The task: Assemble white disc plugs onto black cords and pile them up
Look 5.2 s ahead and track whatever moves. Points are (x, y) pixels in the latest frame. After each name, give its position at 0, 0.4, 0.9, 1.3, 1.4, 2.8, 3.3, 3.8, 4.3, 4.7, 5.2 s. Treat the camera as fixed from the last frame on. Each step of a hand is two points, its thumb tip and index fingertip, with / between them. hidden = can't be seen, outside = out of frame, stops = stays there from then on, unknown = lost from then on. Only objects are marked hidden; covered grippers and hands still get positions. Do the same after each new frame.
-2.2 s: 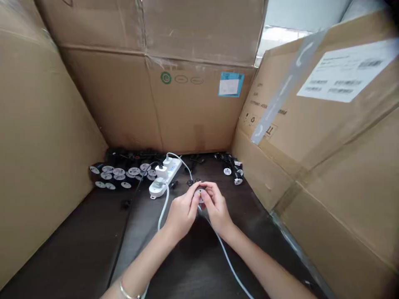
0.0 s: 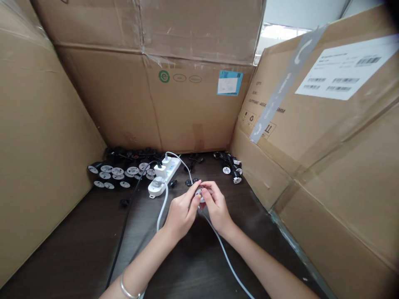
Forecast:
black cord with white disc plug: (199, 192) (199, 193) (200, 194) (200, 194) (200, 194) (121, 141) (142, 154) (149, 160) (150, 162) hidden hidden
left hand: (197, 197)/(199, 181) (198, 197)/(200, 182) (198, 196)/(200, 182) (196, 196)/(200, 183) (196, 196)/(199, 183) (133, 154)/(126, 142) (144, 156)/(143, 151) (152, 160)/(152, 155) (148, 163)/(151, 154) (114, 138)/(118, 128) (197, 188)/(202, 182)
right hand: (204, 191)/(199, 188) (203, 191)/(199, 188) (204, 191)/(199, 188) (202, 192)/(198, 189) (202, 192)/(198, 189) (201, 195)/(200, 181) (203, 193)/(200, 181) (203, 193)/(199, 183) (205, 189)/(202, 180) (232, 178)/(235, 169) (231, 179)/(231, 171)

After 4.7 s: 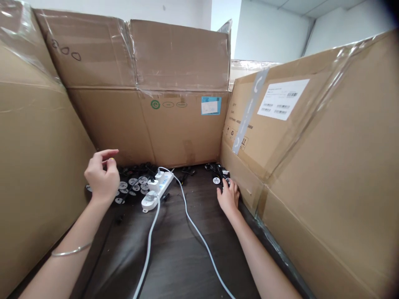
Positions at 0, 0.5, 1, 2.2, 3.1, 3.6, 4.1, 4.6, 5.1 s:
black cord with white disc plug: (225, 182) (224, 182) (211, 173) (189, 199) (191, 200) (190, 202) (190, 202) (192, 205) (190, 206)
left hand: (112, 159)/(116, 151) (185, 198)/(189, 193) (182, 202)/(186, 197) (183, 206)/(190, 196) (189, 208)/(191, 198) (189, 209)/(194, 203) (187, 206)/(187, 196) (194, 210)/(191, 193) (193, 211)/(190, 193)
right hand: (220, 188)/(222, 179) (219, 189)/(219, 181) (208, 184)/(212, 178) (191, 195)/(191, 192) (194, 192)/(191, 193) (193, 193)/(190, 194) (193, 192)/(189, 194) (189, 195)/(187, 200) (189, 196)/(183, 200)

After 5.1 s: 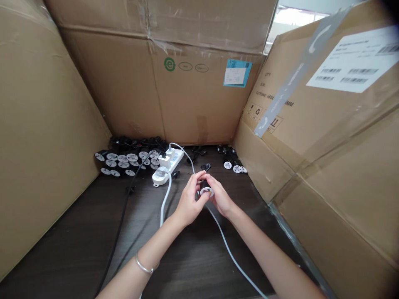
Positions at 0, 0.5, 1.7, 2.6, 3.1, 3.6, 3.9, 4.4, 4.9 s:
black cord with white disc plug: (206, 185) (201, 179) stops
left hand: (209, 191)/(206, 172) (201, 185)/(201, 172) (203, 186)/(198, 167) (204, 189)/(199, 169) (199, 184)/(191, 167) (201, 185)/(193, 167) (202, 185)/(193, 167) (197, 181)/(191, 165) (197, 183)/(197, 171)
right hand: (207, 176)/(198, 179) (200, 183)/(195, 180) (208, 175)/(199, 167) (204, 179)/(201, 166) (204, 179)/(200, 171) (204, 180)/(199, 173) (204, 180)/(198, 172) (205, 178)/(200, 172) (203, 180)/(200, 176)

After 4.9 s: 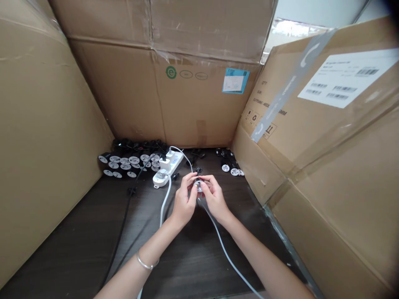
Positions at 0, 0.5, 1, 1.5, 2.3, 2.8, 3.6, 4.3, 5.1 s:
black cord with white disc plug: (199, 182) (198, 182) (197, 182) (198, 184) (192, 184) (120, 132) (113, 151) (120, 150) (120, 150)
black cord with yellow-wired socket: (224, 161) (224, 161) (224, 161) (224, 161) (224, 161) (224, 161) (224, 161) (224, 161) (211, 148)
white disc plug: (225, 168) (225, 168) (225, 168) (225, 168) (225, 168) (225, 168) (225, 168) (225, 168) (216, 149)
left hand: (196, 186)/(195, 174) (196, 186)/(193, 171) (196, 185)/(193, 171) (196, 183)/(198, 179) (195, 183)/(195, 175) (142, 151)/(137, 141) (125, 149)/(121, 141) (219, 161)/(225, 150) (220, 150)/(217, 144)
right hand: (202, 183)/(199, 180) (201, 188)/(197, 176) (201, 189)/(198, 177) (200, 187)/(197, 180) (197, 192)/(194, 176) (201, 190)/(203, 175) (201, 188)/(204, 173) (201, 188)/(198, 189) (201, 189)/(201, 191)

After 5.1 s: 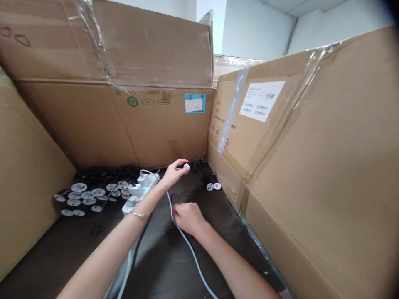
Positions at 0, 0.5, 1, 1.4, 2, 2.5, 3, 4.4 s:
black cord with yellow-wired socket: (183, 167) (166, 168) (169, 200) (158, 200) (157, 199) (166, 200) (168, 203) (161, 205)
white disc plug: (186, 167) (169, 171) (169, 212) (170, 235) (169, 223) (175, 198) (170, 198) (162, 205)
left hand: (190, 168)/(188, 162) (171, 173)/(169, 167) (170, 214)/(172, 198) (162, 204)/(159, 194) (156, 203)/(153, 195) (164, 207)/(162, 195) (169, 210)/(165, 202) (167, 213)/(163, 200)
right hand: (176, 212)/(176, 213) (181, 204)/(179, 205) (171, 207)/(174, 213) (173, 207)/(172, 211) (166, 230)/(164, 223) (175, 200)/(176, 191) (175, 204)/(171, 194) (171, 213)/(159, 207)

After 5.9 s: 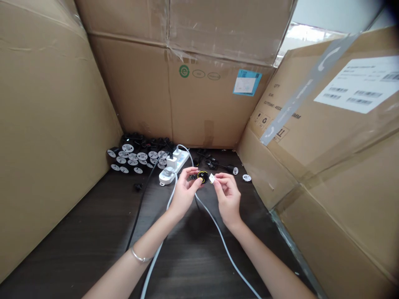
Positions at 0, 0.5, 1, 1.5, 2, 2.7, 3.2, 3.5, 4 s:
left hand: (202, 178)/(197, 170) (205, 182)/(202, 173) (207, 184)/(202, 174) (209, 186)/(206, 176) (209, 188)/(206, 177) (210, 188)/(209, 175) (207, 184)/(204, 174) (210, 187)/(205, 177) (208, 187)/(205, 178)
right hand: (217, 182)/(215, 184) (221, 180)/(219, 184) (217, 183)/(217, 187) (214, 186)/(213, 187) (211, 188)/(208, 186) (215, 183)/(214, 184) (219, 183)/(220, 184) (215, 185)/(215, 185) (210, 189)/(207, 187)

